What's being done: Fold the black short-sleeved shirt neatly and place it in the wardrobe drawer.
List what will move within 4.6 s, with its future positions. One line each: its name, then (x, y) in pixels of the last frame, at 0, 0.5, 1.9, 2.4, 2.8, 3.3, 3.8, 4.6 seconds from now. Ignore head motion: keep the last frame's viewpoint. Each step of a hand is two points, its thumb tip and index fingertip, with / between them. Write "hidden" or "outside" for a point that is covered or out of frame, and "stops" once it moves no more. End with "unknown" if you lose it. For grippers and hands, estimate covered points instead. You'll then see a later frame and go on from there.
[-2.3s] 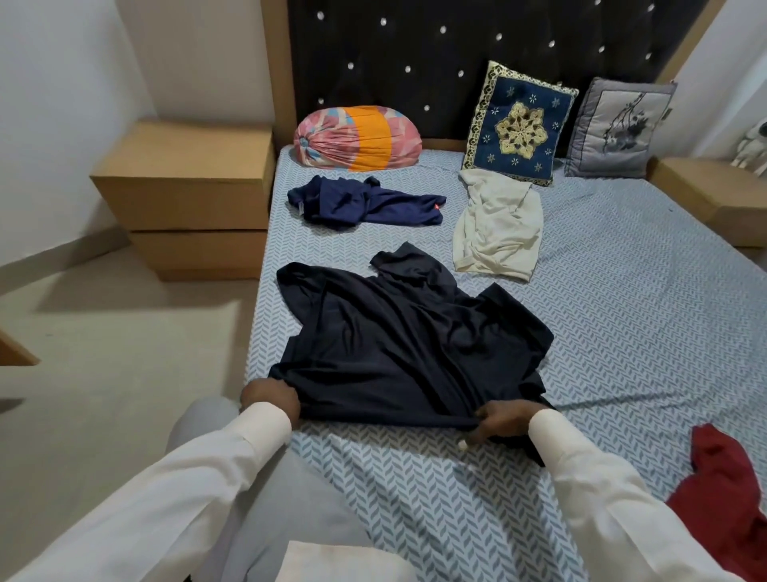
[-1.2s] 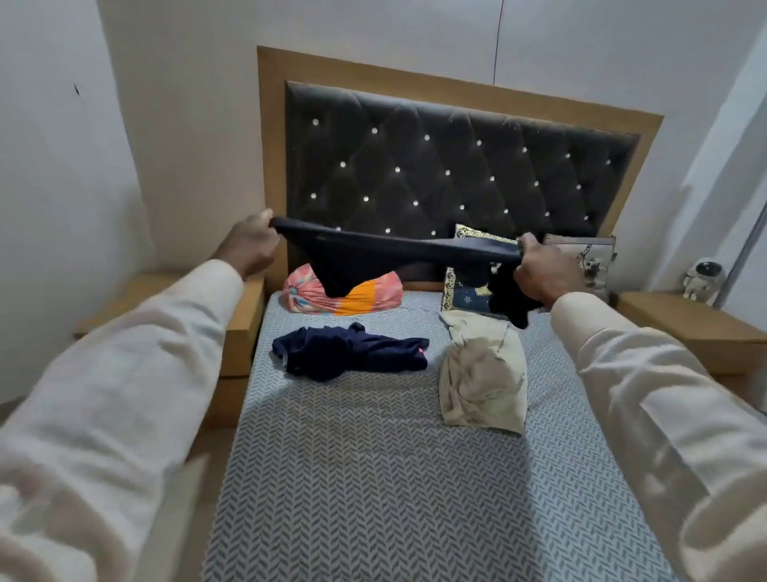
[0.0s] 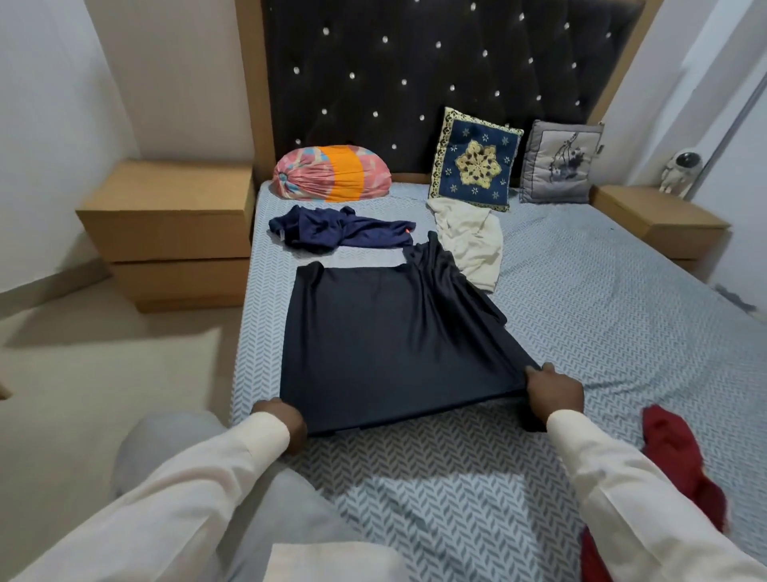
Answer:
black short-sleeved polo shirt: (389, 342) (397, 367) (407, 364) (407, 366) (407, 365) (408, 359) (375, 347) (372, 341)
left hand: (290, 431)/(293, 417) (314, 468)/(289, 450) (387, 440)/(390, 374) (393, 369)/(386, 322) (391, 373)/(391, 314) (369, 326)/(363, 309) (307, 277)/(312, 264) (297, 263)/(294, 260)
right hand: (536, 390)/(532, 378) (505, 441)/(516, 442) (550, 399)/(552, 406) (542, 347)/(539, 354) (517, 324)/(524, 323) (455, 301)/(454, 297) (409, 291)/(401, 275) (408, 295)/(410, 275)

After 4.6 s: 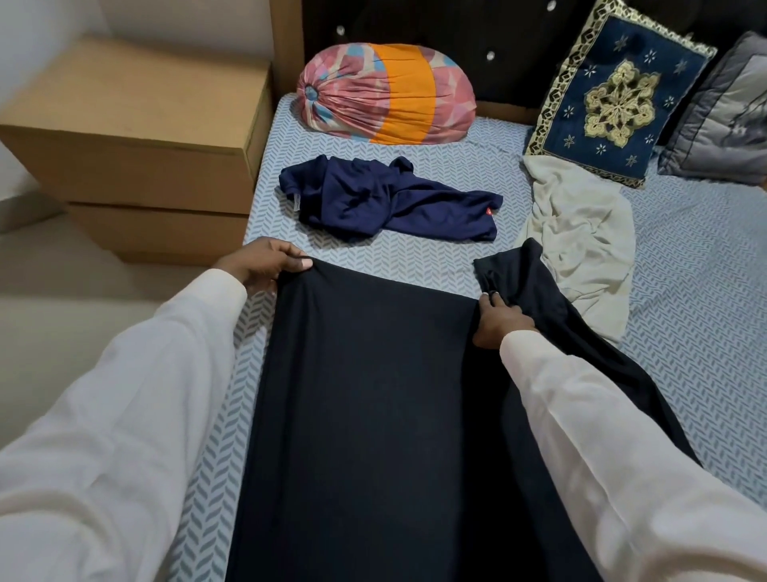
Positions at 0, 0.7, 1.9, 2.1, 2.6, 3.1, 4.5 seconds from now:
black short-sleeved polo shirt: (413, 426) (419, 445) (476, 449) (478, 459) (461, 441) (478, 447) (471, 467)
left hand: (310, 269)/(305, 265) (319, 343)/(316, 310) (489, 566)/(484, 467) (484, 494)/(481, 427) (469, 489)/(485, 377) (461, 488)/(488, 366) outside
right hand: (479, 337)/(486, 297) (482, 340)/(479, 285) outside (722, 528)/(723, 527) (701, 437)/(696, 424) (587, 313)/(587, 310) outside

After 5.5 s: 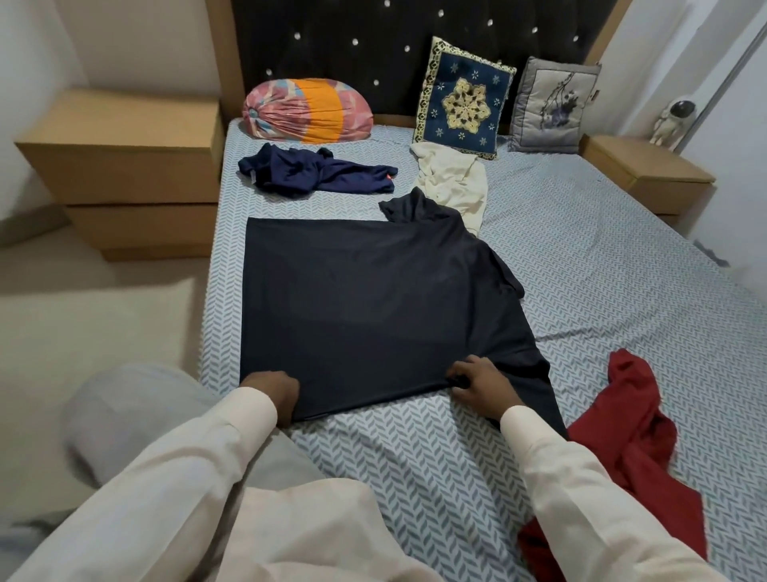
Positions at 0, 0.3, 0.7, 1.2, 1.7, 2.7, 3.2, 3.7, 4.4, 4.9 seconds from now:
black short-sleeved polo shirt: (378, 312) (383, 299) (373, 277) (373, 275) (373, 275) (372, 284) (367, 294) (351, 297) (379, 291) (378, 291)
left hand: (286, 413)/(287, 395) (280, 368)/(277, 367) (262, 298)/(263, 291) (305, 317)/(306, 301) (368, 342)/(368, 304) (365, 324)/(347, 291) (293, 266)/(285, 252) (257, 220)/(263, 216) (253, 287)/(260, 281) (274, 300)/(274, 285)
right hand: (453, 394)/(449, 380) (450, 358)/(448, 352) (424, 295)/(422, 291) (411, 318)/(428, 302) (460, 265)/(457, 261) (449, 289)/(446, 289) (411, 249)/(400, 237) (394, 231)/(392, 225) (422, 278)/(422, 271) (406, 270)/(412, 267)

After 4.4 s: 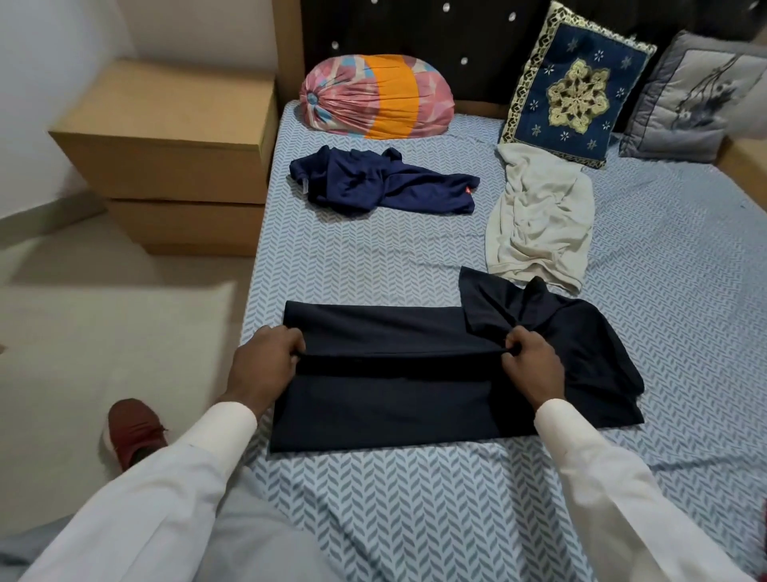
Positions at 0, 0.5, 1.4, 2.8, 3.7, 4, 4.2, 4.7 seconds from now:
black short-sleeved polo shirt: (449, 372) (448, 374) (443, 364) (440, 370) (445, 366) (436, 364) (443, 373) (457, 373)
left hand: (291, 357)/(301, 350) (317, 380)/(318, 355) (433, 401)/(410, 343) (436, 407)/(418, 328) (431, 406)/(417, 311) (438, 402)/(413, 317) (407, 388)/(378, 347) (297, 416)/(264, 403)
right hand: (508, 358)/(510, 350) (487, 344)/(496, 344) (634, 401)/(657, 405) (577, 318)/(579, 312) (558, 327)/(569, 326) (554, 325)/(570, 319) (495, 347)/(504, 337) (319, 356)/(324, 343)

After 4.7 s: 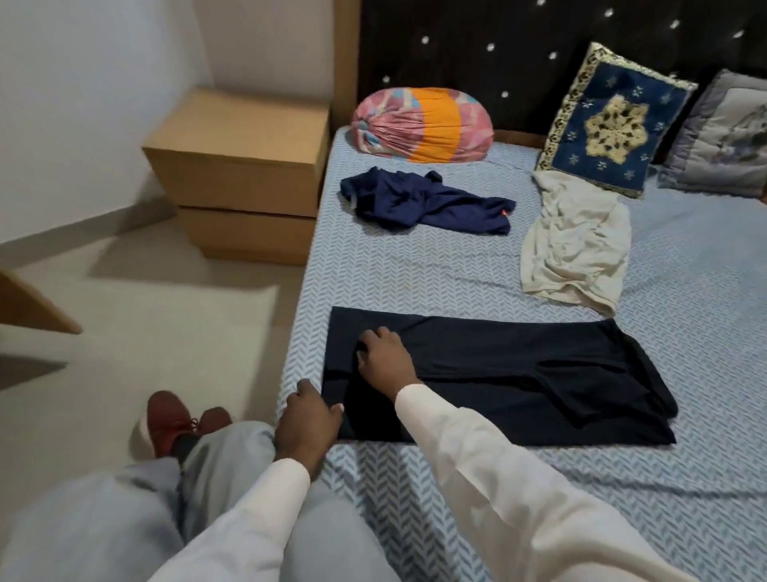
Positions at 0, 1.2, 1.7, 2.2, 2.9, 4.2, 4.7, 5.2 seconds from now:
black short-sleeved polo shirt: (491, 378) (512, 378) (511, 383) (514, 379) (509, 379) (453, 391) (484, 389) (487, 391)
left hand: (340, 406)/(311, 392) (397, 415)/(399, 391) (393, 397)/(390, 372) (381, 418)/(373, 377) (393, 411)/(368, 403) (367, 431)/(364, 383) (404, 447)/(415, 407) (411, 442)/(409, 428)
right hand: (361, 354)/(366, 343) (393, 345)/(395, 333) (428, 364)/(402, 377) (385, 348)/(400, 332) (381, 338)/(393, 325) (424, 367)/(426, 325) (535, 379)/(534, 342) (554, 425)/(563, 380)

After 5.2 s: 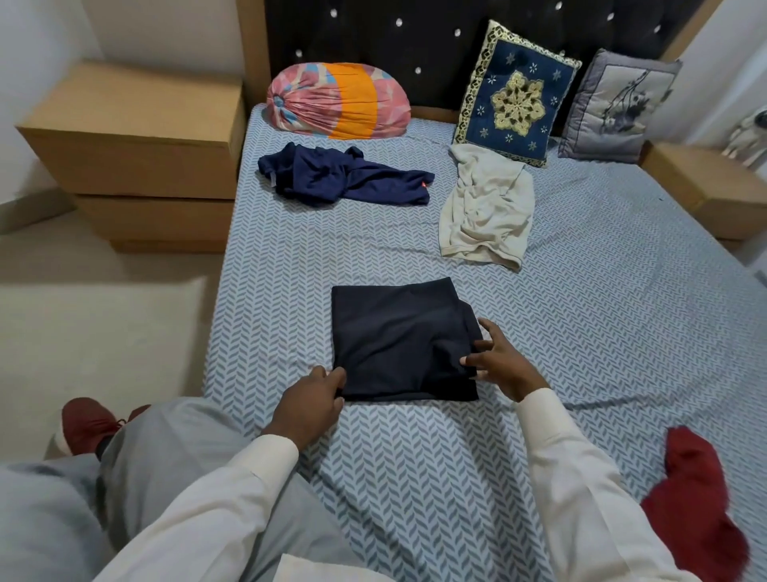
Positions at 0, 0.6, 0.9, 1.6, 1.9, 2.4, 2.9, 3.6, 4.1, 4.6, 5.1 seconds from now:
black short-sleeved polo shirt: (405, 342) (404, 343) (407, 338) (310, 344) (320, 343) (326, 338) (326, 337) (351, 336) (360, 421) (349, 353) (346, 375)
left hand: (341, 399)/(338, 386) (348, 385)/(334, 388) (349, 390)/(328, 394) (235, 375)/(221, 374) (318, 374)/(310, 357) (384, 393)/(357, 367) (363, 393)/(357, 384) (300, 370)/(296, 348) (253, 343)/(274, 337) (300, 381)/(269, 375) (283, 436)/(261, 430)
right hand: (467, 365)/(473, 326) (400, 346)/(406, 330) (339, 305)/(348, 288) (270, 275)/(277, 261) (312, 314)/(308, 313) (395, 299)/(377, 303) (387, 297)/(375, 302) (426, 324)/(410, 311) (471, 358)/(466, 353) (397, 381)/(418, 378) (414, 431)/(421, 430)

